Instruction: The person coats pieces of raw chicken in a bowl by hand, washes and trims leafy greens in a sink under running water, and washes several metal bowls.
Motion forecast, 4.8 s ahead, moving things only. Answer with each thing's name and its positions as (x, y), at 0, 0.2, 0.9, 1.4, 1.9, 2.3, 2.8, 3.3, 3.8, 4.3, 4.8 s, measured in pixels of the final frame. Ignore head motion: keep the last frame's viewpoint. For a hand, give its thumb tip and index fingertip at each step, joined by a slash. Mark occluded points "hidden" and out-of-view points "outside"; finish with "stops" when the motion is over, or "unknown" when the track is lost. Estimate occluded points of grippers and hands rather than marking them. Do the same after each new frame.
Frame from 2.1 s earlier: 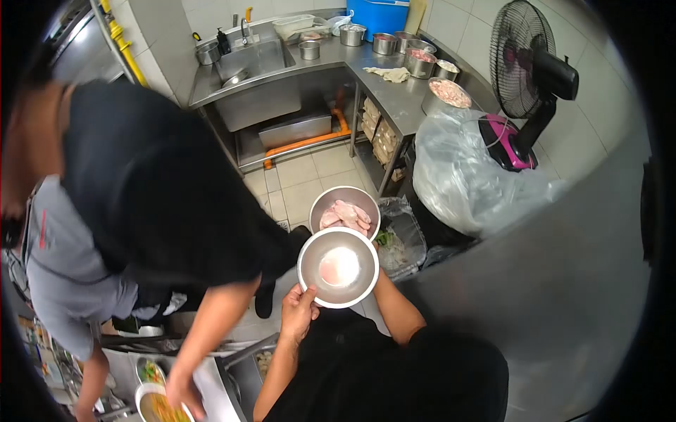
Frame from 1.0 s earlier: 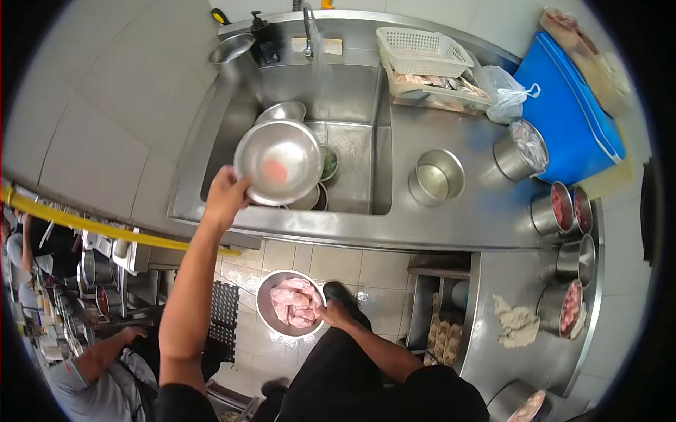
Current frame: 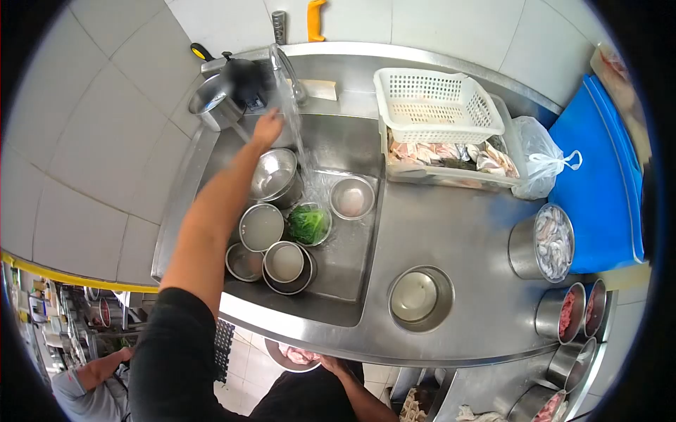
large steel mixing bowl: (296, 348) (300, 352) (282, 344) hidden hidden hidden (271, 339) (222, 401) outside outside outside
raw chicken pieces: (299, 353) (303, 357) (285, 347) hidden hidden hidden (273, 340) (223, 401) outside outside outside
steel bowl of leafy greens: (308, 224) (308, 224) (308, 224) (307, 219) (314, 210) (315, 202) (308, 207) stops
left hand: (284, 119)/(283, 111) (298, 103)/(300, 92) (288, 136)/(287, 144) (329, 232)/(326, 227) (332, 221)/(334, 218) (326, 206)/(323, 203) (173, 268)/(176, 263) outside outside outside outside
right hand: (316, 351)/(314, 347) (321, 353)/(319, 348) (304, 348)/(305, 340) (319, 354)/(324, 346) (322, 353)/(326, 346) (324, 354)/(326, 346) (294, 344)/(299, 342) (224, 387)/(231, 383) outside outside outside

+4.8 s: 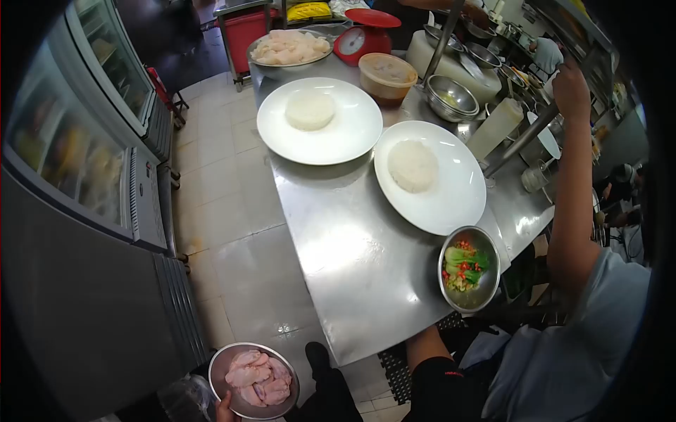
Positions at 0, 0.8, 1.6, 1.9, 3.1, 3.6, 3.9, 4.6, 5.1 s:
large steel mixing bowl: (254, 381) (266, 364) (274, 414) outside outside outside outside outside outside
raw chicken pieces: (258, 379) (269, 363) (273, 416) outside outside outside outside outside outside
left hand: (229, 391)/(232, 384) (240, 377)/(243, 368) (250, 420)/(253, 409) outside outside outside outside outside outside
right hand: (458, 200)/(463, 199) (455, 207)/(449, 204) outside outside outside outside outside outside outside

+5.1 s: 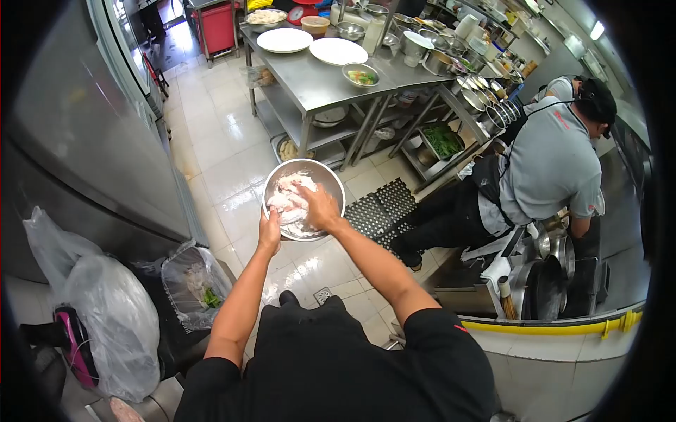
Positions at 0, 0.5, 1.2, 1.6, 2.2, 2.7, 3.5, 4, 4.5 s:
large steel mixing bowl: (303, 199) (279, 194) (268, 169) (268, 167) (274, 178) (263, 236) (219, 335) outside outside
raw chicken pieces: (292, 199) (272, 196) (268, 170) (268, 168) (275, 180) (263, 240) (219, 347) outside outside
left hand: (274, 207)/(273, 199) (253, 202)/(258, 200) (249, 177)/(252, 179) (250, 175)/(253, 178) (256, 189)/(258, 190) (244, 253)/(251, 248) (222, 363)/(219, 354) outside outside
right hand: (305, 217)/(300, 185) (286, 201)/(266, 190) (340, 124)/(340, 126) (342, 120)/(342, 121) (334, 136)/(329, 135) (270, 219)/(256, 211) (242, 351)/(203, 344) outside outside

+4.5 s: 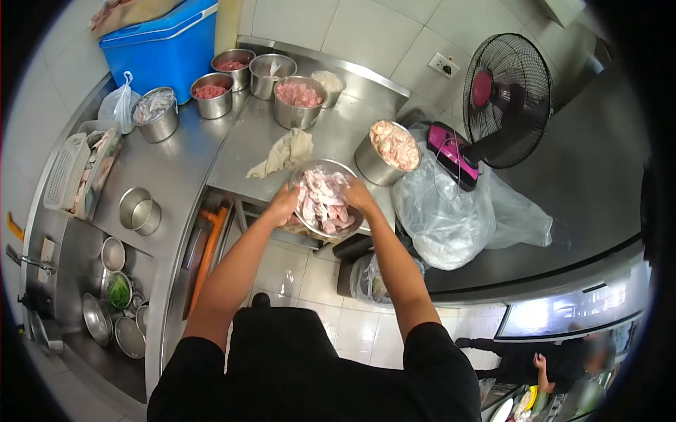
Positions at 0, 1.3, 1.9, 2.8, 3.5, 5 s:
large steel mixing bowl: (326, 198) (337, 197) (332, 196) (328, 199) (333, 198) (315, 186)
raw chicken pieces: (323, 200) (334, 198) (325, 200) (324, 193) (327, 201) (308, 174)
left hand: (298, 182)/(301, 185) (310, 189)/(300, 180) (314, 186)/(313, 183) (311, 191)/(307, 180) (305, 187)/(298, 178) (299, 187)/(296, 180)
right hand: (337, 186)/(337, 177) (329, 185)/(326, 175) (329, 210)/(320, 179) (325, 208)/(324, 184) (321, 173)/(324, 177) (311, 198)/(302, 183)

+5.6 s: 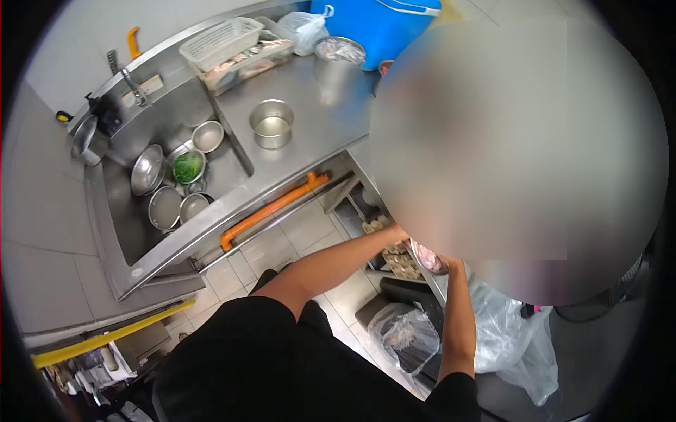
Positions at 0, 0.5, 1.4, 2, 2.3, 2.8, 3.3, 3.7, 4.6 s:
large steel mixing bowl: (431, 256) (436, 231) (436, 221) (434, 225) (442, 248) (416, 383) outside outside outside
raw chicken pieces: (430, 257) (433, 219) (430, 218) (422, 217) (436, 238) (420, 388) outside outside outside
left hand: (424, 207)/(425, 195) (420, 209)/(416, 201) (422, 195)/(422, 192) (419, 211)/(418, 213) (416, 247)/(426, 235) (402, 368)/(419, 364) outside outside outside
right hand: (420, 241)/(438, 214) (439, 230)/(446, 211) (431, 237)/(431, 221) (414, 231)/(435, 207) (441, 252)/(453, 240) (397, 391)/(429, 388) outside outside outside

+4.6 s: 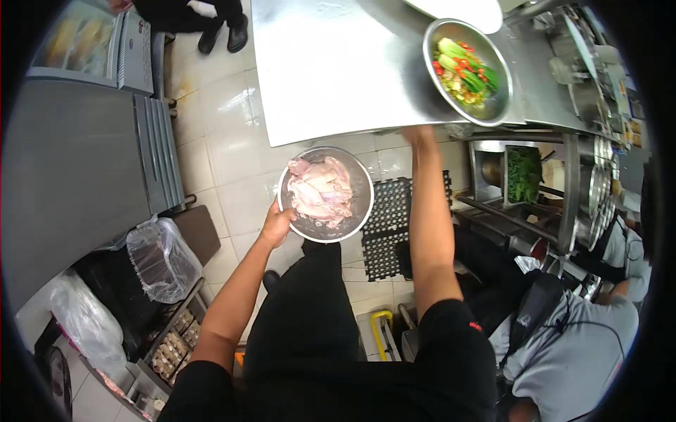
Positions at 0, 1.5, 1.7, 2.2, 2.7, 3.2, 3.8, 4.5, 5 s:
large steel mixing bowl: (325, 194) (332, 349) (327, 343) (321, 352) (308, 355) (299, 342) (283, 319) (238, 303) (201, 327)
raw chicken pieces: (320, 191) (317, 357) (304, 376) (316, 370) (300, 355) (297, 342) (272, 345) (233, 321) (205, 309)
left hand: (294, 216)/(295, 191) (297, 357)/(298, 333) (291, 358)/(290, 333) (292, 372)/(278, 342) (284, 369)/(265, 341) (261, 353)/(258, 325) (237, 328)/(247, 305) (211, 320)/(203, 286) (183, 337)/(151, 302)
right hand: (405, 99)/(401, 91) (317, 374)/(325, 334) (306, 383)/(305, 367) (317, 372)/(291, 371) (309, 363)/(301, 354) (262, 335)/(246, 324) (253, 348)/(220, 318) (245, 334)/(217, 312) (250, 340)/(217, 290)

